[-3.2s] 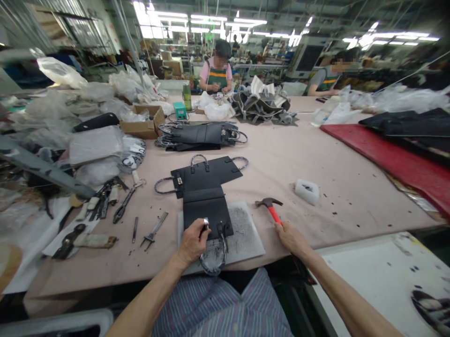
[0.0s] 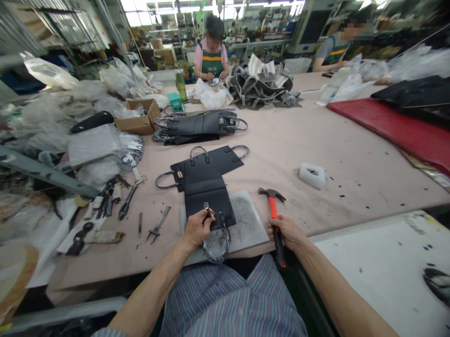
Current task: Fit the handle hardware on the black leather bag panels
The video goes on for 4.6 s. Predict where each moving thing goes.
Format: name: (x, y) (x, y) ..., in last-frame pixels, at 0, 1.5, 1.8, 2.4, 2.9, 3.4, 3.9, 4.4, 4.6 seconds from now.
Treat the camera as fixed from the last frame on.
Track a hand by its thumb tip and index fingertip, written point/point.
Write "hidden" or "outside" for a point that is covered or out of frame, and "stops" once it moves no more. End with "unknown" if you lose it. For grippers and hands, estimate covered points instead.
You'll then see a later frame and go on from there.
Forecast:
claw hammer with red and black handle: (275, 220) (264, 200) (272, 188) (256, 220) (273, 205) stops
metal pronged punch with taped shank: (208, 211) (210, 212) (211, 211) (212, 215) (212, 210) (201, 204) (150, 215) (149, 220) (148, 222)
left hand: (211, 217)/(214, 215) (212, 217)/(215, 215) (212, 218)/(215, 217) (212, 218)/(214, 217) (218, 215)/(218, 209) (206, 201)/(205, 203) (153, 208)/(155, 208) unknown
right hand: (267, 220)/(274, 220) (262, 210)/(267, 221) (269, 204)/(272, 214) (253, 219)/(260, 229) (255, 209)/(255, 202) (223, 225)/(218, 210) stops

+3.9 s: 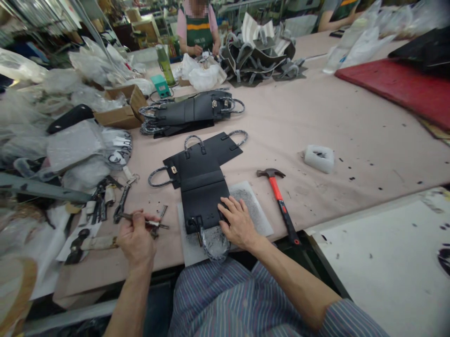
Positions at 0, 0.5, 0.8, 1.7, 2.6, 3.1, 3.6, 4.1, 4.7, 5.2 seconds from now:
claw hammer with red and black handle: (279, 198) (279, 198) (279, 198) (279, 198) (279, 198) (279, 198) (281, 199) (247, 217) (255, 211) (268, 203)
thin dark metal hole punch: hidden hidden hidden (138, 212) (204, 211) (205, 212) (209, 214) (210, 212) (207, 208) (188, 208)
right hand: (224, 222)/(218, 206) (224, 222)/(218, 208) (223, 222)/(218, 208) (223, 221)/(217, 206) (223, 221)/(218, 205) (224, 219)/(220, 207) (278, 205)/(281, 203) (247, 222)/(256, 229) (258, 226)/(263, 230) unknown

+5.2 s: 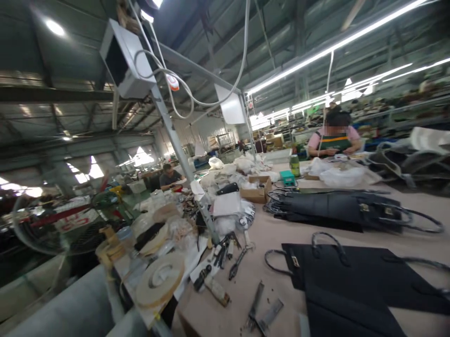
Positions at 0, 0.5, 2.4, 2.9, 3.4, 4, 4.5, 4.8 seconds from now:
black leather bag panel with handles and clasp: (359, 271) (359, 271) (359, 271) (359, 271) (359, 271) (337, 271) (347, 308) (347, 324)
thin dark metal hole punch: (322, 332) (290, 303) (271, 292) stops

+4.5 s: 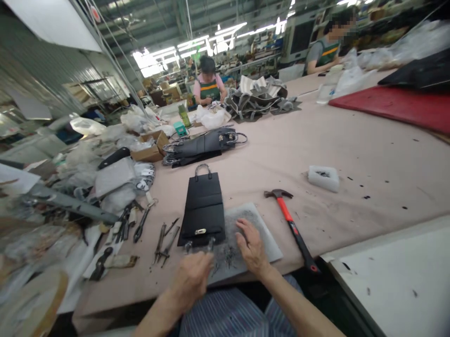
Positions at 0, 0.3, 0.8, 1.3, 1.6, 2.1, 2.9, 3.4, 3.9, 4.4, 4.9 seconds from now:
black leather bag panel with handles and clasp: (203, 206) (209, 213) (211, 210) stops
metal pronged punch with taped shank: (170, 244) (170, 244) (170, 244) (170, 244) (170, 244) (171, 238) (162, 247) (180, 246) (182, 249) (181, 251) (185, 242)
left hand: (207, 263)/(212, 260) (235, 282)/(241, 283) (235, 278)/(240, 277) (182, 251)/(186, 247) (168, 241)/(165, 243) (170, 243)/(168, 245) (174, 244)/(174, 241) (189, 245)/(188, 241) (192, 247)/(191, 242) (191, 248)/(190, 243) (194, 241)/(195, 239)
right hand: (237, 235)/(233, 225) (233, 242)/(229, 232) (226, 242)/(224, 230) stops

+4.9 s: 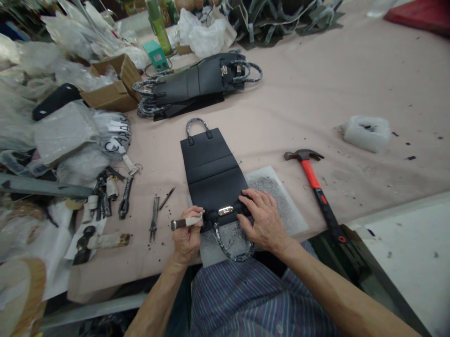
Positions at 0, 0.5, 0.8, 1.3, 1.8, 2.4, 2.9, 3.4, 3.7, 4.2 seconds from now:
claw hammer with red and black handle: (316, 187) (316, 187) (317, 189) (277, 226) (254, 244) (313, 188) stops
metal pronged punch with taped shank: (188, 222) (195, 221) (193, 223) (195, 223) (197, 224) (196, 223) (202, 235) (197, 222) (194, 212) (233, 199)
right hand: (241, 214)/(238, 199) (283, 199)/(285, 185) (312, 198)/(312, 192) (276, 244)/(289, 250) (270, 255)/(281, 261) (287, 196)/(284, 185) (249, 209)/(240, 195) (251, 210)/(241, 195) (253, 210)/(245, 191) (256, 211)/(249, 194)

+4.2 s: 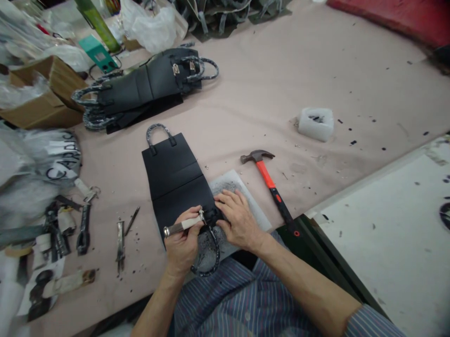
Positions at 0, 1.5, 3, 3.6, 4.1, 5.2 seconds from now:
claw hammer with red and black handle: (271, 187) (271, 187) (271, 187) (271, 190) (280, 181) (273, 209)
metal pronged punch with taped shank: (185, 225) (194, 231) (198, 216) (198, 215) (203, 215) (204, 213)
left hand: (200, 220)/(199, 218) (204, 225)/(205, 221) (206, 218)/(208, 217) (207, 218)/(208, 215) stops
right hand: (221, 221)/(212, 206) (221, 220)/(211, 205) (239, 213)/(232, 200) (271, 205)/(269, 197) (277, 197)/(277, 210) (277, 223)/(288, 230)

